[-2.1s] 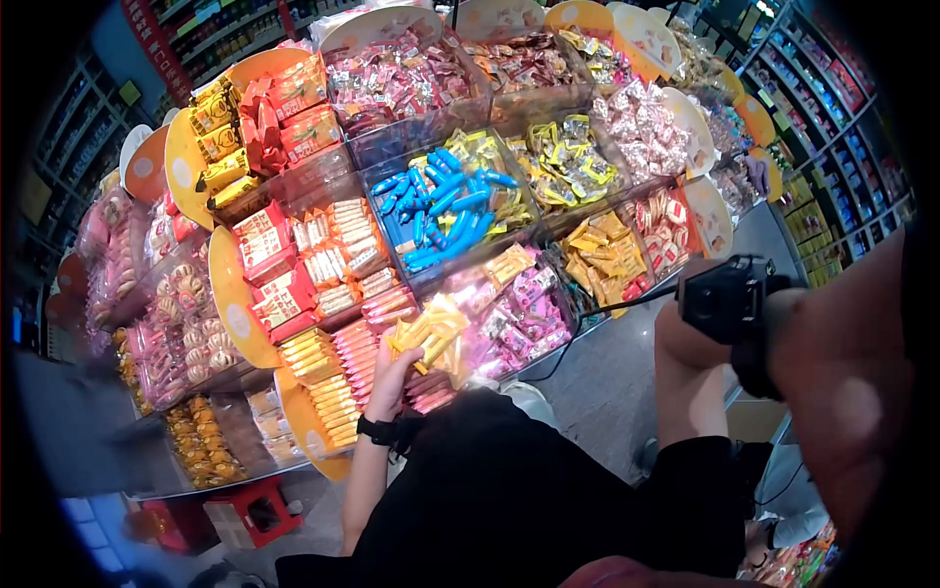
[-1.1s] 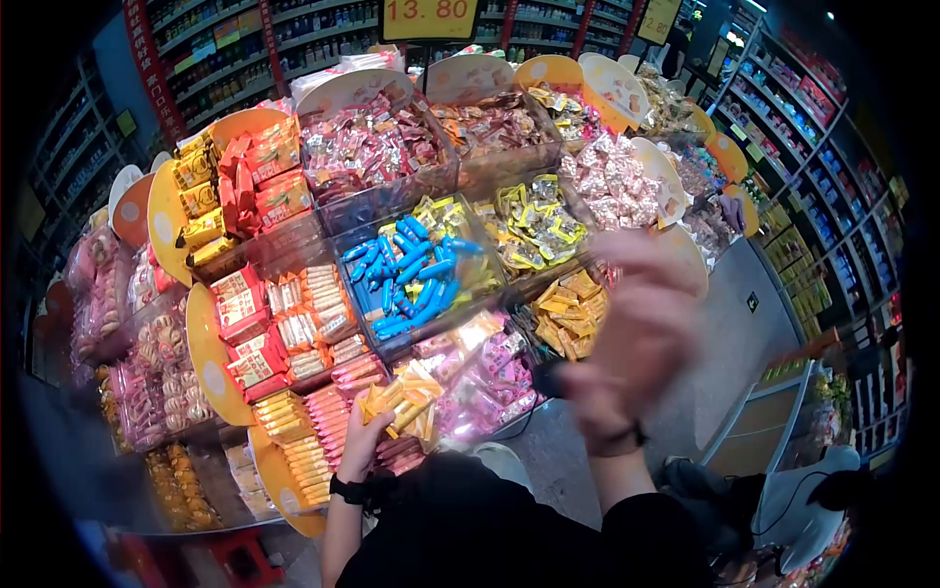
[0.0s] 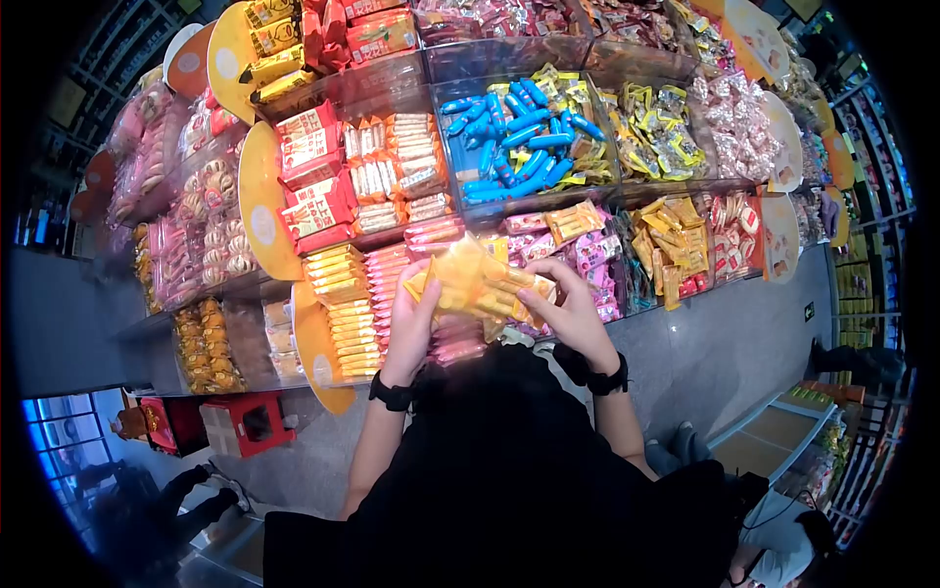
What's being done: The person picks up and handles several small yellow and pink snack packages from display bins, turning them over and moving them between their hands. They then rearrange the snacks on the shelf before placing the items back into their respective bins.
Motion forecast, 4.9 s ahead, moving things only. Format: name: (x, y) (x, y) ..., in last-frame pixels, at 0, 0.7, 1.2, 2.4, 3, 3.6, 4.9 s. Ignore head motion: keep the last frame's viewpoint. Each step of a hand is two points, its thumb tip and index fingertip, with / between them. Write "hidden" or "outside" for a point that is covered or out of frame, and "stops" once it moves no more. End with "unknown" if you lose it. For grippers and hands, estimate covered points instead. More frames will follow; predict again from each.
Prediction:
bunch of yellow snack packets: (473, 282) (477, 280) (469, 279) (485, 294) (481, 301) (465, 300) (453, 296)
left hand: (435, 277)/(434, 259) (443, 280)/(444, 257) (461, 286)/(446, 259) (438, 281)/(445, 265) (473, 312)/(464, 274) (469, 315)/(458, 282) (469, 329)/(459, 291)
right hand: (523, 290)/(526, 275) (513, 281)/(513, 265) (496, 277)/(504, 258) (522, 303)/(516, 280) (505, 311)/(497, 285) (489, 305)/(491, 250) (456, 305)/(463, 261)

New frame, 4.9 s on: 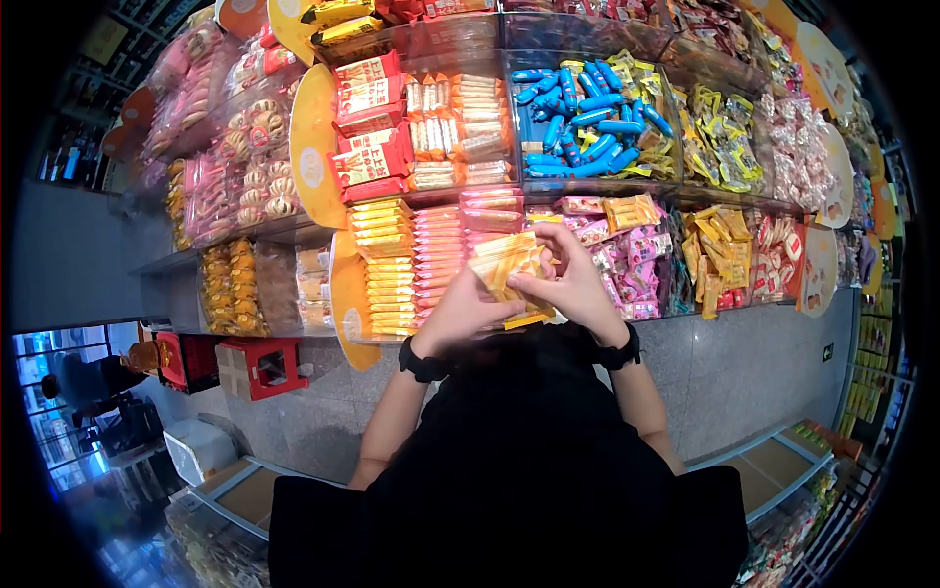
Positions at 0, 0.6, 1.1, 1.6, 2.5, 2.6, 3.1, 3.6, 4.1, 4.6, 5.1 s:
bunch of yellow snack packets: (511, 268) (448, 269) (374, 261) (378, 256) stops
yellow snack packet: hidden hidden hidden hidden hidden (536, 291) (536, 291) (545, 262) (553, 267) (474, 279) (474, 283)
yellow snack packet: hidden hidden hidden hidden hidden hidden hidden (548, 249) (566, 252) (520, 285) (513, 298)
left hand: (523, 304)/(516, 263) (457, 287)/(447, 254) (366, 279)/(371, 273) (381, 275)/(378, 266) (373, 272)/(376, 273) (379, 273)/(382, 273) (413, 265)/(409, 260) (411, 289)/(400, 271) (404, 269)/(409, 255) (465, 277)/(465, 261) (458, 303)/(467, 282)
right hand: (514, 277)/(527, 233) (463, 292)/(463, 251) (396, 273)/(395, 250) (409, 265)/(407, 237) (460, 227)/(456, 219) (519, 239)/(515, 232) (558, 278)/(552, 260) (553, 271)/(553, 255) (562, 265)/(558, 251) (518, 297)/(498, 284) (516, 305)/(495, 286)

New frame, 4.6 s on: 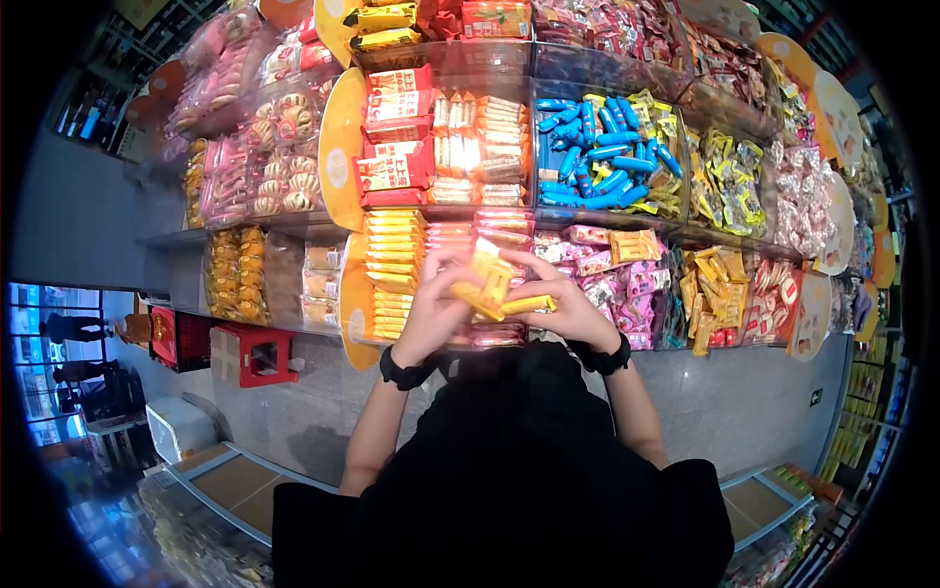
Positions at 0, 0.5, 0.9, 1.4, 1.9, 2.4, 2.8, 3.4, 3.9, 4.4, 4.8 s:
yellow snack packet: (482, 294) (482, 298) (492, 373) (406, 291) (399, 285) (399, 284) hidden hidden hidden hidden hidden
yellow snack packet: (526, 304) (519, 315) (532, 350) (532, 279) (519, 281) (511, 278) (472, 294) (391, 290) (391, 288) (391, 285) hidden
yellow snack packet: (634, 245) (634, 245) (634, 245) (634, 245) (634, 245) (634, 245) (634, 245) (634, 245) (631, 245) (610, 238) (490, 294)
left hand: (474, 292)/(476, 276) (466, 315)/(477, 296) (486, 351)/(512, 313) (393, 303)/(392, 287) (380, 283)/(381, 284) (379, 276)/(380, 276) (441, 299)/(444, 267) (382, 295)/(382, 296) (377, 293)/(377, 294) (378, 283)/(376, 277) (467, 293)/(469, 264)
right hand: (522, 316)/(506, 301) (520, 322)/(503, 303) (537, 358)/(520, 348) (537, 274)/(525, 266) (544, 257)/(522, 257) (531, 266)/(517, 259) (487, 293)/(482, 277) (585, 249)/(584, 242) (636, 246)/(658, 231) (621, 241)/(623, 237) (509, 288)/(503, 284)

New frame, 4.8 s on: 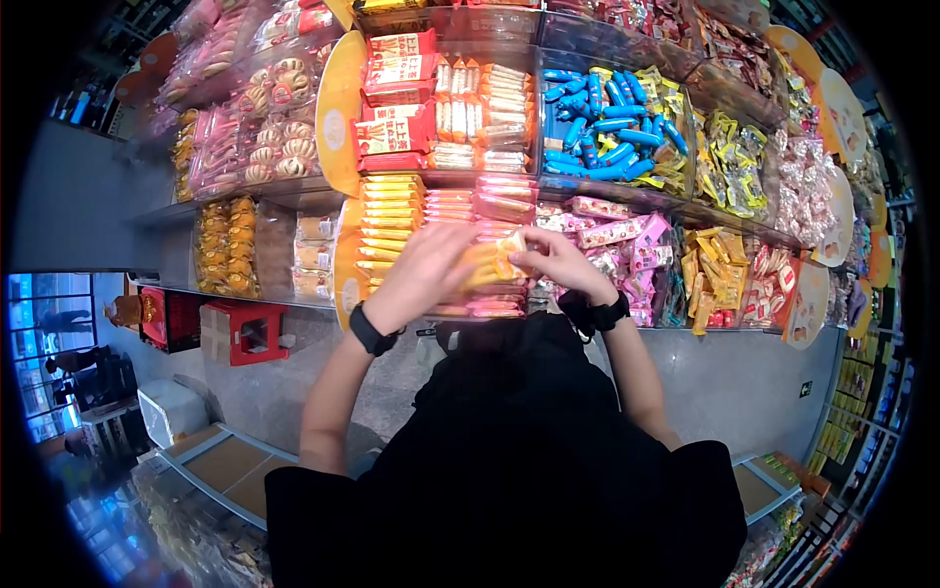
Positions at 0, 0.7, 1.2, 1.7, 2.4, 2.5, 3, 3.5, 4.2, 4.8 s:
yellow snack packet: (495, 260) (391, 275) (392, 275) (430, 279) (388, 274) (389, 274) (390, 267) (390, 267) hidden hidden
left hand: (472, 258)/(475, 227) (383, 280)/(383, 266) (383, 278)/(385, 262) (417, 290)/(408, 269) (383, 284)/(390, 274) (382, 281)/(389, 273) (384, 281)/(382, 260) (387, 283)/(379, 271) (568, 273)/(555, 259) (567, 275)/(586, 241)
right hand: (515, 255)/(508, 250) (527, 260)/(522, 255) (527, 262)/(522, 257) (464, 293)/(456, 270) (483, 277)/(480, 259) (491, 276)/(489, 261) (523, 252)/(523, 238) (535, 234)/(532, 216) (599, 267)/(595, 260) (635, 282)/(632, 256)

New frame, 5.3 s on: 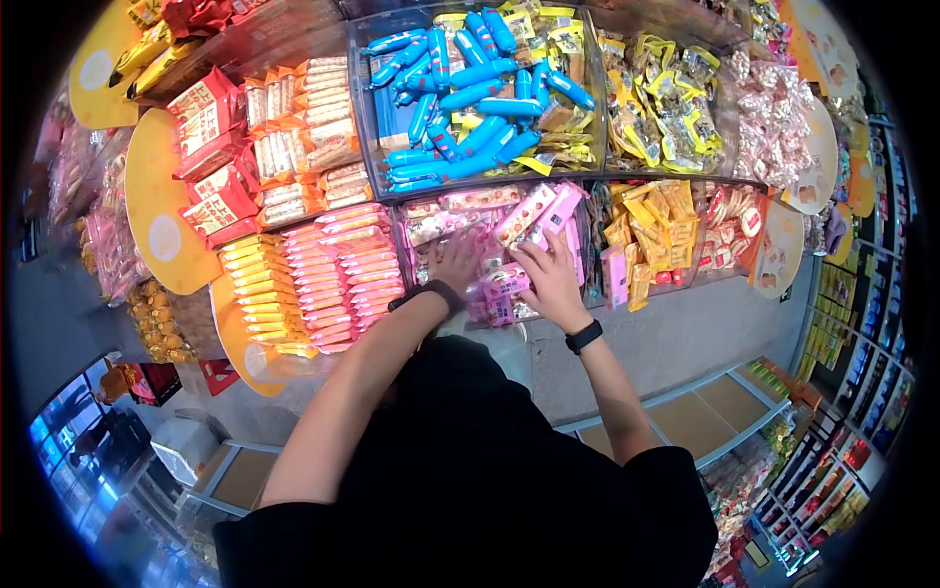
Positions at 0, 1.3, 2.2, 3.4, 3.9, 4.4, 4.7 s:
bunch of pink snack packets: (504, 275) (505, 283) (565, 235) (496, 251) (499, 240) stops
bunch of yellow snack packets: (661, 210) (661, 210) (661, 210) (673, 201) (639, 243) (489, 349) (402, 417)
left hand: (470, 276)/(479, 243) (485, 315)/(470, 264) (504, 210)/(492, 203) (517, 281)/(500, 255) (650, 332)/(606, 243) (489, 402)/(489, 350) (373, 490)/(377, 428)
right hand: (528, 284)/(519, 248) (524, 297)/(534, 255) (600, 274)/(622, 223) (683, 226)/(702, 200) (654, 297)/(690, 258) (505, 431)/(499, 410) (427, 489)/(406, 482)

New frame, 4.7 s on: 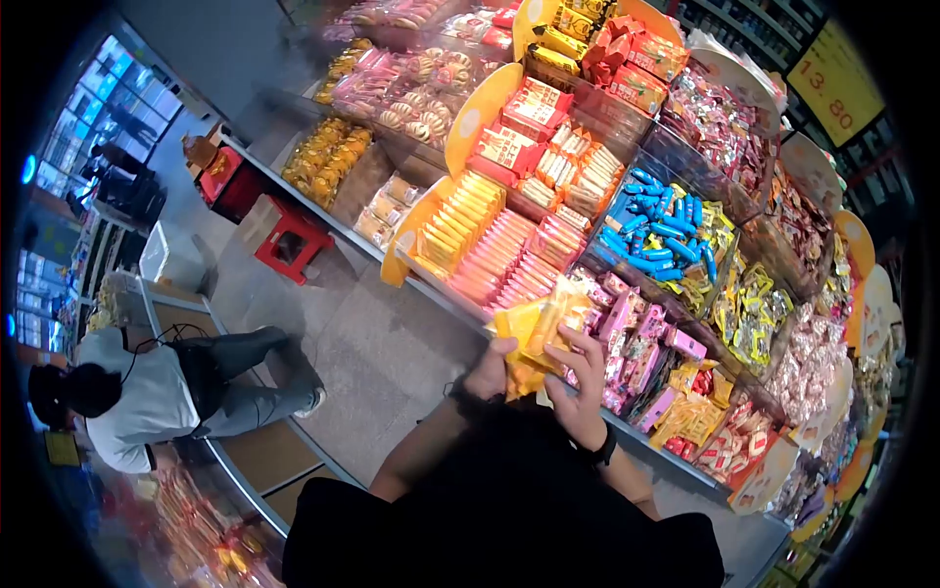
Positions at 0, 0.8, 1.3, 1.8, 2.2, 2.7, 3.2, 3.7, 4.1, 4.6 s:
bunch of yellow snack packets: (535, 337) (381, 299) (354, 240) (331, 223) (355, 226) (374, 252) (361, 238) stops
yellow snack packet: (560, 318) (425, 281) (499, 225) (428, 234) (419, 238) (406, 204) (424, 235) stops
left hand: (516, 335)/(548, 309) (348, 290)/(396, 283) (318, 230)/(367, 216) (304, 203)/(347, 192) (331, 191)/(367, 197) (373, 211)/(387, 220) (359, 203)/(373, 209) (366, 207)/(377, 213) stops
right hand: (540, 373)/(553, 342) (428, 282)/(440, 257) (502, 225)/(515, 214) (440, 233)/(448, 228) (420, 237)/(427, 234) (404, 203)/(404, 186) (432, 236)/(440, 227) (425, 249)/(430, 243) (429, 254)/(433, 250) (430, 242)/(433, 233)

